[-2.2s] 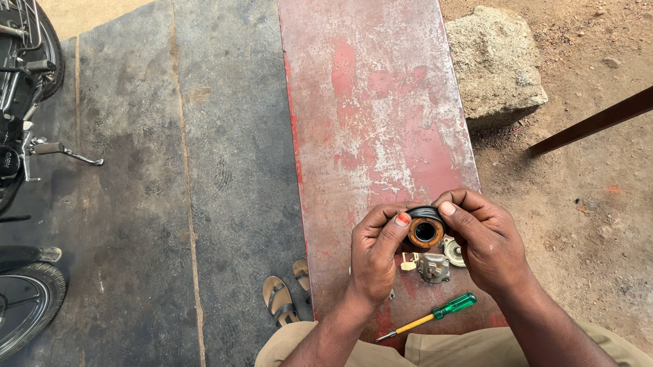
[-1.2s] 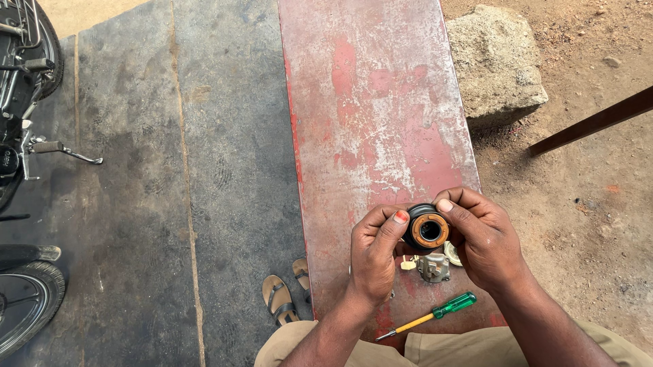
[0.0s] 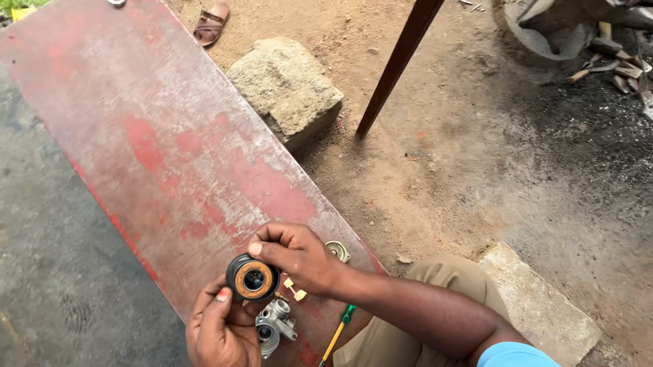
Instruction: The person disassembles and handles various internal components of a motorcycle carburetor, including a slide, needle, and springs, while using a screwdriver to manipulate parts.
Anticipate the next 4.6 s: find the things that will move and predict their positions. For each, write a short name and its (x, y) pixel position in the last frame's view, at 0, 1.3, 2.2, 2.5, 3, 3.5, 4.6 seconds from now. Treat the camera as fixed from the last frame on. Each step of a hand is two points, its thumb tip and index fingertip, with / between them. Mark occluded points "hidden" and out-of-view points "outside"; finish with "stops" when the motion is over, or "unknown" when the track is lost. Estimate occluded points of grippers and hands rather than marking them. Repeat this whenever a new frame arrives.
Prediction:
black carburetor slide with rubber diaphragm and needle: (253, 277) (249, 277) (259, 268) (256, 259) (249, 279) (272, 328) (259, 281)
left hand: (221, 292)/(232, 276) (255, 288)/(240, 267) (263, 279)/(246, 262) (264, 276)/(249, 257) (254, 290)/(196, 294) (270, 323)/(217, 347) (259, 293)/(205, 297)
right hand: (254, 247)/(252, 254) (252, 249)/(250, 258) (295, 231)/(288, 228) (293, 239)/(284, 228) (306, 232)/(296, 225) (311, 240)/(297, 235) (320, 231)/(270, 253)

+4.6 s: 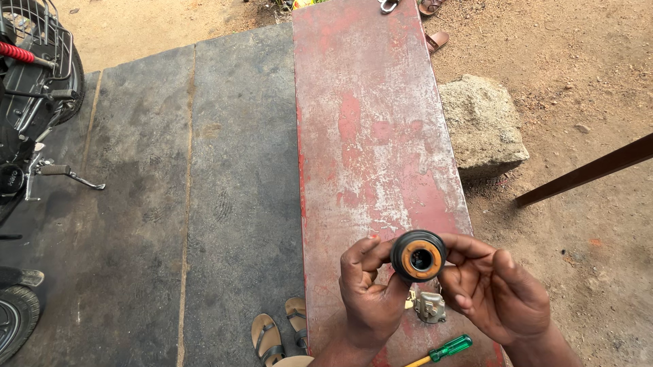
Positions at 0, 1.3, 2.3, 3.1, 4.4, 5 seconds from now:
black carburetor slide with rubber diaphragm and needle: (419, 257) (430, 263) (412, 249) (406, 241) (418, 247) (390, 227)
left hand: (409, 266)/(378, 240) (421, 270)/(419, 241) (407, 253)/(391, 243) (397, 251)/(383, 243) (407, 255)/(396, 241) (404, 254)/(398, 230)
right hand: (504, 250)/(439, 242) (450, 261)/(436, 242) (443, 258)/(439, 233) (424, 264)/(424, 236) (407, 279)/(424, 245) (440, 244)/(432, 229)

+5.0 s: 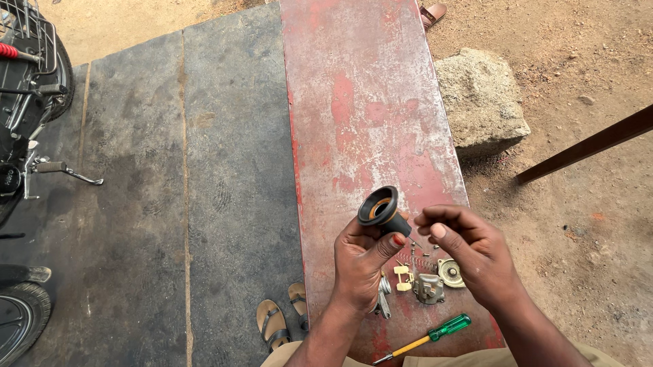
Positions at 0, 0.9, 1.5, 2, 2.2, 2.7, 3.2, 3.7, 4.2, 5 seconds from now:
black carburetor slide with rubber diaphragm and needle: (386, 213) (381, 213) (431, 268) (438, 272) (438, 273) (401, 254) (447, 278) (431, 248) (441, 263) (447, 268)
left hand: (401, 240)/(395, 216) (399, 237)/(392, 212) (421, 259)/(413, 244) (431, 266)/(421, 249) (430, 263)/(421, 250) (414, 257)/(401, 233) (433, 265)/(427, 254) (422, 250)/(411, 230) (426, 254)/(422, 236) (431, 259)/(427, 240)
right hand: (439, 228)/(430, 213) (416, 244)/(415, 233) (414, 259)/(413, 229) (419, 257)/(419, 235) (419, 257)/(419, 235) (442, 226)/(413, 228) (442, 235)/(435, 243) (435, 232)/(418, 232) (439, 227)/(426, 233) (438, 228)/(430, 231)

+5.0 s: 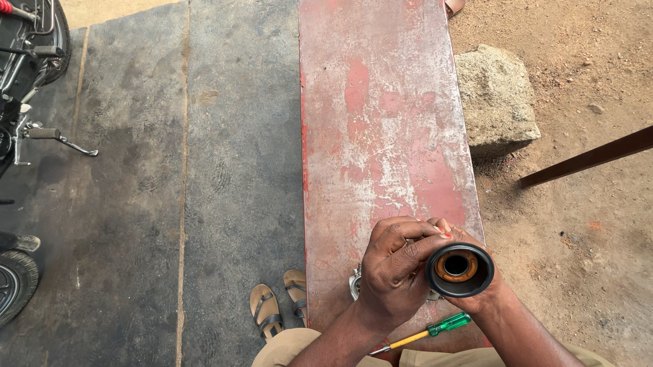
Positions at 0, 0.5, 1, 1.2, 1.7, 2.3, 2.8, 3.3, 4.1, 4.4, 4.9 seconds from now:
black carburetor slide with rubber diaphragm and needle: (459, 268) (459, 268) (459, 265) (458, 266) (456, 267) (457, 266) (452, 263) (402, 206) (409, 211) (402, 207) (398, 207)
left hand: (448, 258)/(448, 239) (449, 260)/(449, 239) (450, 255)/(449, 236) (448, 257)/(448, 236) (451, 259)/(447, 237) (452, 260)/(447, 239) (447, 257)/(443, 237) (404, 221)/(407, 217) (412, 226)/(413, 218) (407, 222)/(406, 212) (409, 221)/(407, 209)
right hand: (449, 228)/(441, 230) (455, 228)/(446, 233) (455, 227)/(441, 231) (453, 226)/(444, 230) (454, 222)/(439, 228) (457, 226)/(443, 229) (454, 222)/(441, 233) (443, 253)/(452, 225) (437, 242)/(452, 239) (438, 238)/(450, 237) (439, 234)/(451, 233)

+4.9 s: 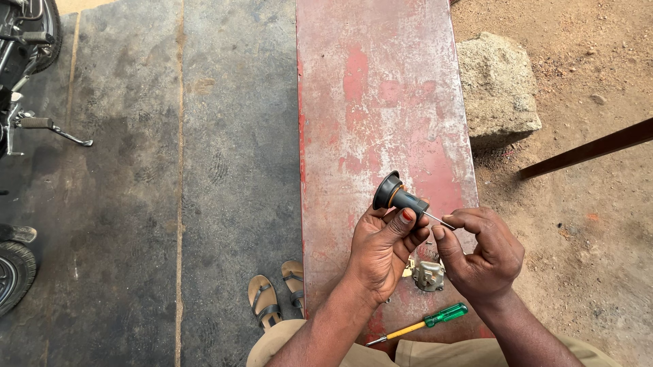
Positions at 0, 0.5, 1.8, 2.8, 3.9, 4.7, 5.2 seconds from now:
black carburetor slide with rubber diaphragm and needle: (399, 198) (395, 199) (406, 198) (411, 195) (408, 196) (416, 210) (398, 200)
left hand: (409, 212)/(408, 200) (408, 213)/(401, 194) (421, 212)/(408, 191) (424, 209)/(411, 186) (422, 211)/(409, 190) (433, 228)/(413, 196) (417, 218)/(399, 186)
right hand: (440, 225)/(452, 223) (439, 217)/(441, 225) (447, 214)/(442, 217) (456, 208)/(450, 222) (449, 215)/(447, 214) (449, 222)/(456, 216) (462, 221)/(469, 213)

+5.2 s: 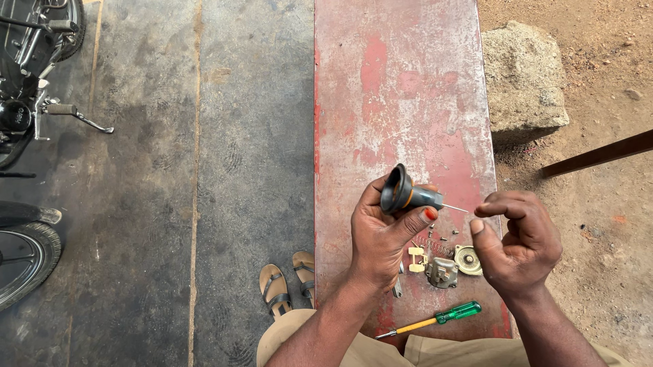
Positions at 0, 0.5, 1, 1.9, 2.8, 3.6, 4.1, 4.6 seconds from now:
black carburetor slide with rubber diaphragm and needle: (410, 195) (404, 192) (417, 206) (389, 195) (388, 195) (391, 196) (387, 192) (405, 202)
left hand: (429, 213)/(411, 180) (423, 212)/(405, 179) (435, 225)/(415, 190) (395, 210)/(380, 181) (393, 211)/(381, 180) (395, 212)/(386, 184) (391, 208)/(381, 183) (407, 218)/(395, 190)
right hand: (477, 217)/(484, 210) (469, 213)/(476, 214) (449, 227)/(460, 213) (441, 223)/(448, 211) (441, 222)/(449, 211) (444, 222)/(451, 213) (446, 219)/(454, 215) (439, 230)/(455, 208)

